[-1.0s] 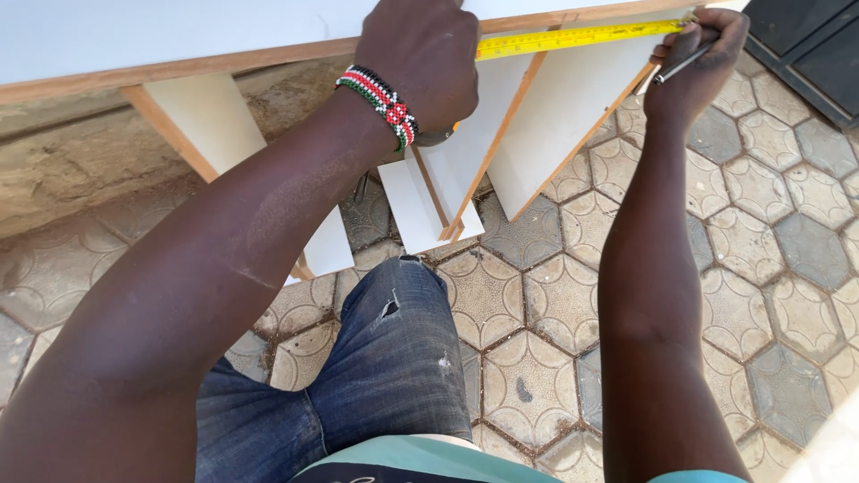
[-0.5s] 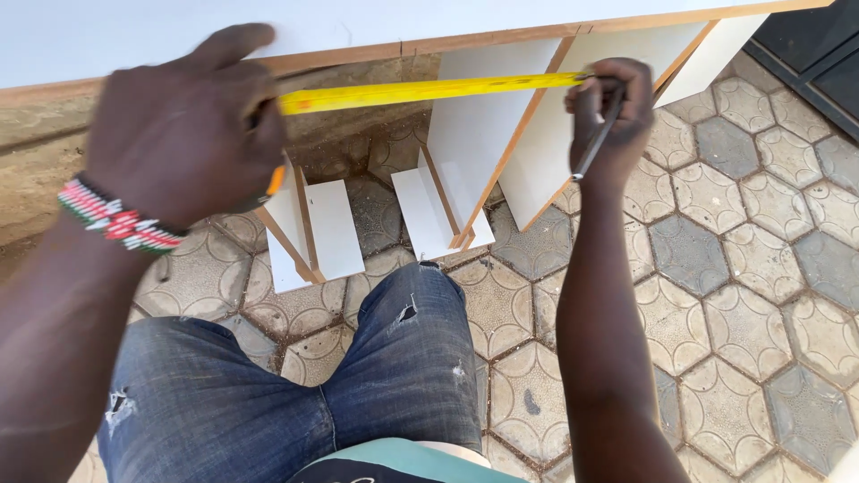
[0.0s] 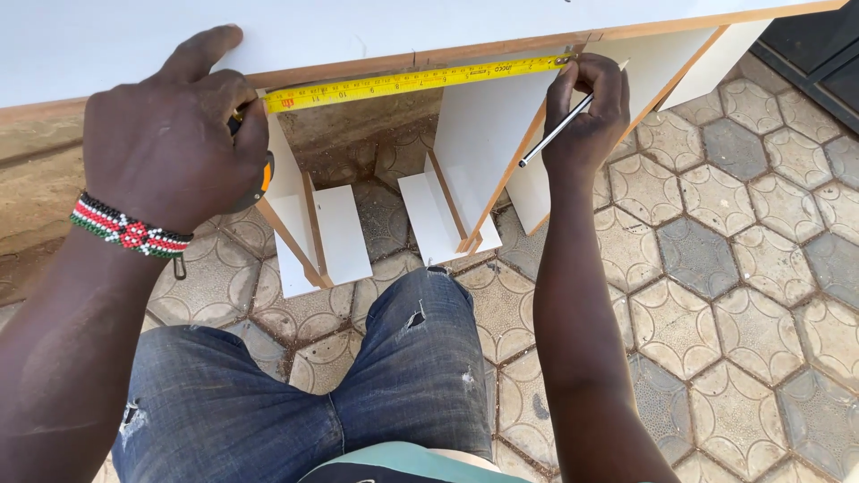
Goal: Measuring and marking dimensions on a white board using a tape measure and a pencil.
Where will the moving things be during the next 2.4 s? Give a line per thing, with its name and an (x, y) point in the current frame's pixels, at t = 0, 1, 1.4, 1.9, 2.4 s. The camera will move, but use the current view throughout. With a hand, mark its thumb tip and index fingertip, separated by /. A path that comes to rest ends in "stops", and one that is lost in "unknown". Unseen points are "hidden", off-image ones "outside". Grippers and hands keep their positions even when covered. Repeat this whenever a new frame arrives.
yellow tape measure with orange-black case: (258, 168) (251, 178) (247, 179) (242, 178) (232, 174)
black and white striped pencil: (564, 122) (569, 115) (573, 114) (575, 114) (587, 111)
left hand: (256, 106)/(242, 104) (267, 96)/(249, 101) (274, 98)/(228, 115) (266, 96)/(258, 83) (265, 91)/(260, 104)
right hand: (578, 68)/(571, 72) (577, 54)/(569, 70) (577, 53)/(571, 70) stops

